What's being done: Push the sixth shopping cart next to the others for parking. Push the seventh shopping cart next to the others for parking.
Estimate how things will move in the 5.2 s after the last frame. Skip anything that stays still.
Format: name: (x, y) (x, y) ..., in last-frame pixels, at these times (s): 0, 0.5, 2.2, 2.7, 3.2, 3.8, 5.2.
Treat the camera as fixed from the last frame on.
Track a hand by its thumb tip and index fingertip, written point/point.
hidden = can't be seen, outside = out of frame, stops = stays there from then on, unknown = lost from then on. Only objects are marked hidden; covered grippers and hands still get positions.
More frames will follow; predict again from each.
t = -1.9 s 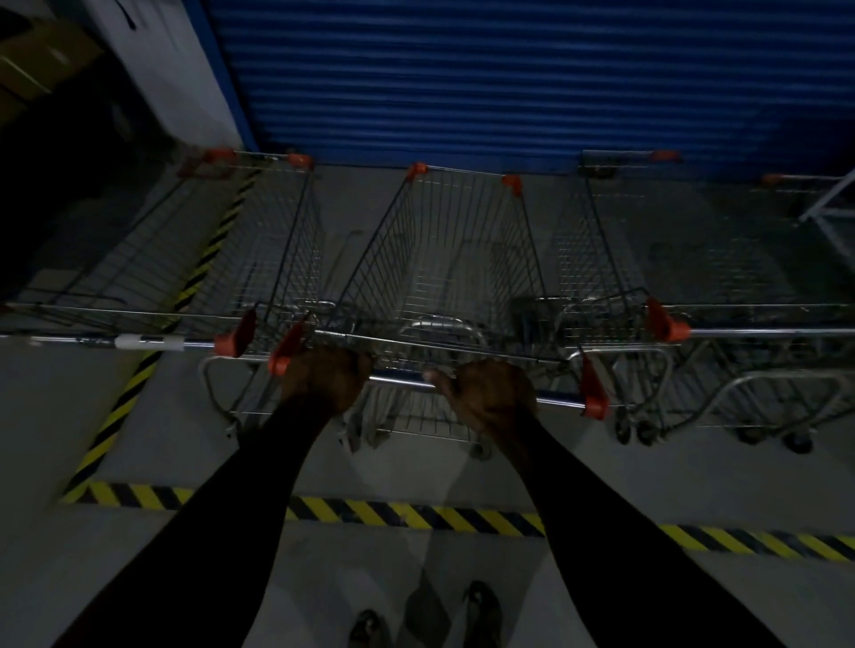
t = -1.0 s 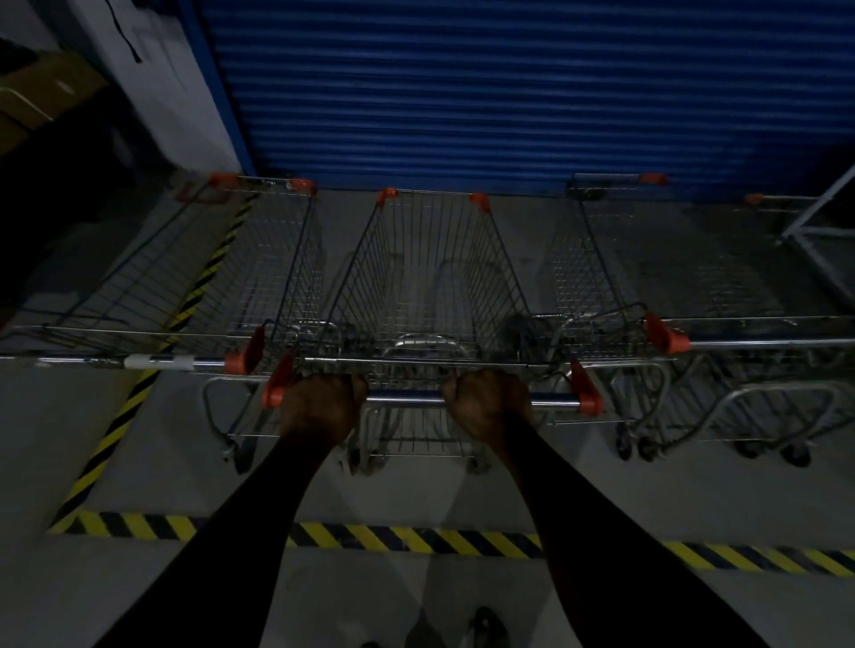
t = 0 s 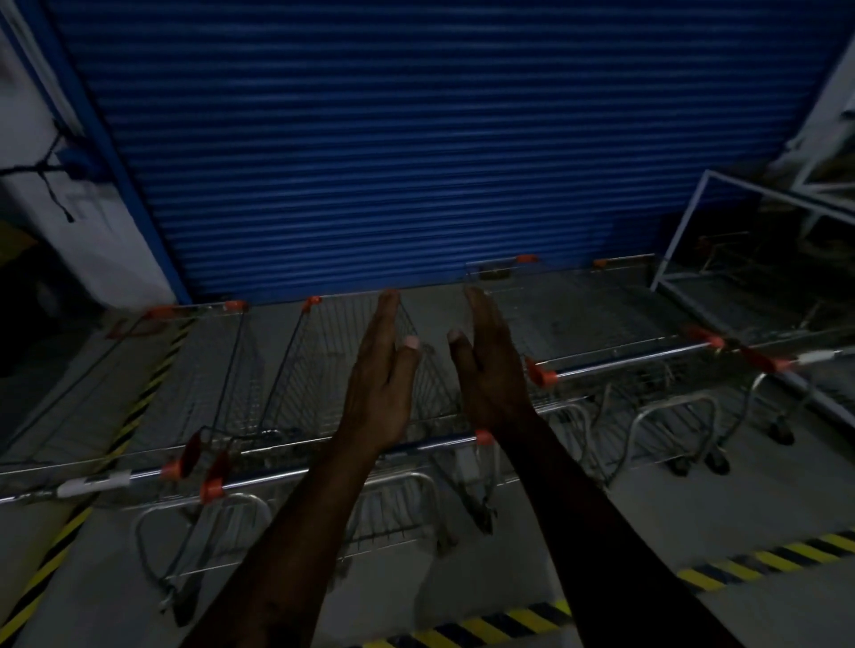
wire shopping cart with red handle ends: (572, 347) (572, 347) (562, 345) (550, 352) (539, 358) (550, 354) (550, 352)
left hand: (415, 336)/(396, 294) (648, 320)/(605, 284) unknown
right hand: (462, 331)/(478, 290) (701, 332)/(689, 291) (642, 374)/(641, 371) unknown

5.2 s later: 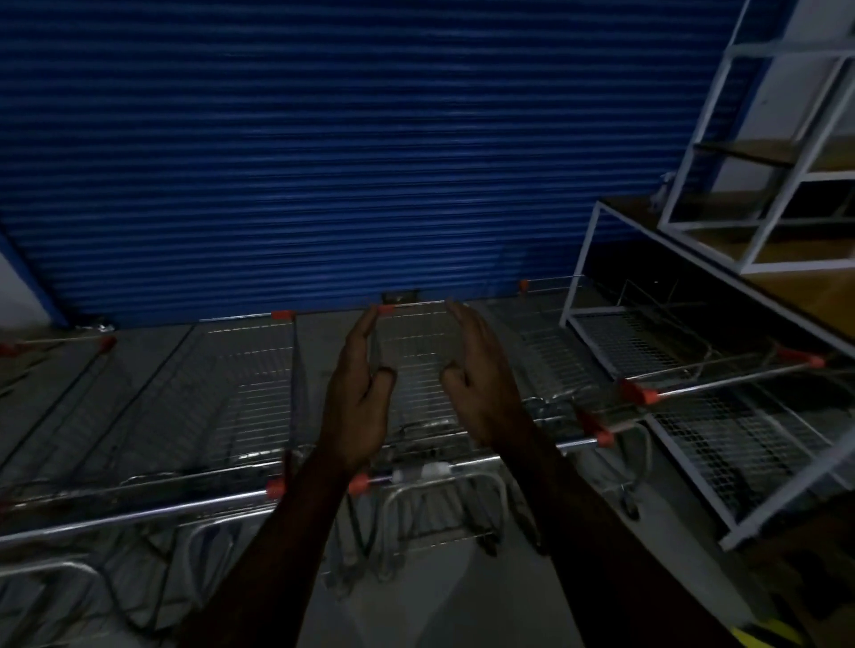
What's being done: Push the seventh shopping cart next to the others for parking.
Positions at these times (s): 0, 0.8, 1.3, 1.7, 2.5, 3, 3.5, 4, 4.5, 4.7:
wire shopping cart with white handle label: (430, 408) (442, 398) (435, 404) (431, 406) (423, 400) (421, 397) stops
left hand: (387, 370)/(375, 316) (459, 491)/(449, 459) (412, 485)/(399, 487) (434, 504)/(420, 500) (427, 502)/(419, 480) (421, 484)/(408, 465) (459, 344)/(427, 309) (597, 295)/(560, 257) (767, 277)/(736, 245) (778, 309)/(748, 279)
right hand: (454, 367)/(456, 307) (497, 432)/(502, 441) (453, 461)/(482, 483) (472, 456)/(492, 466) (476, 449)/(471, 440) (460, 440)/(471, 448) (474, 349)/(476, 329) (598, 296)/(587, 277) (782, 267)/(764, 249) (805, 278)/(785, 262)

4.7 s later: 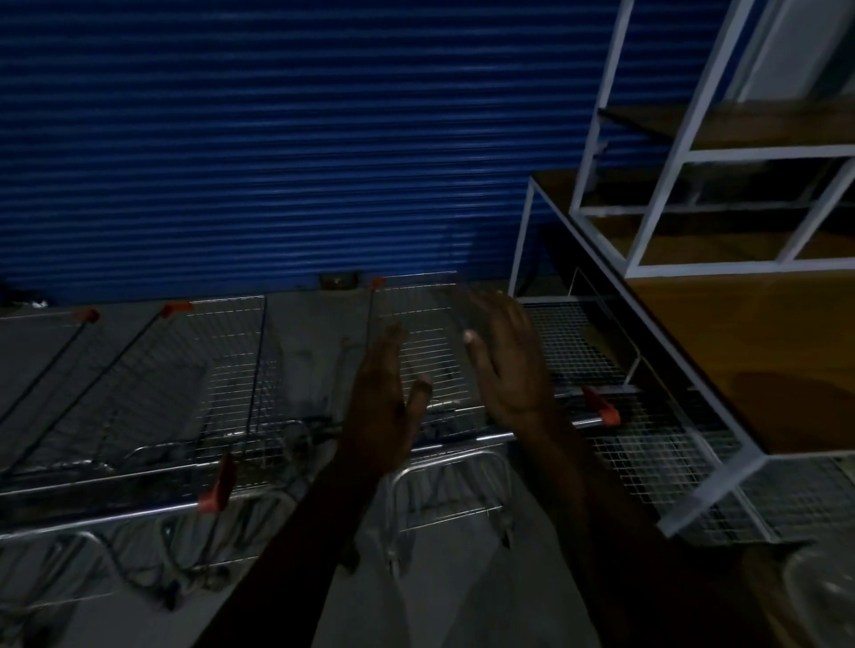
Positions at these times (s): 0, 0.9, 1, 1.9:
wire shopping cart with red handle ends: (448, 387) (428, 380) (420, 380) (393, 397)
left hand: (425, 375)/(403, 326) (368, 464)/(363, 458) (340, 461)/(333, 462) (341, 512)/(341, 503)
right hand: (472, 330)/(475, 300) (415, 433)/(435, 452) (389, 438)/(409, 456) (421, 467)/(429, 474)

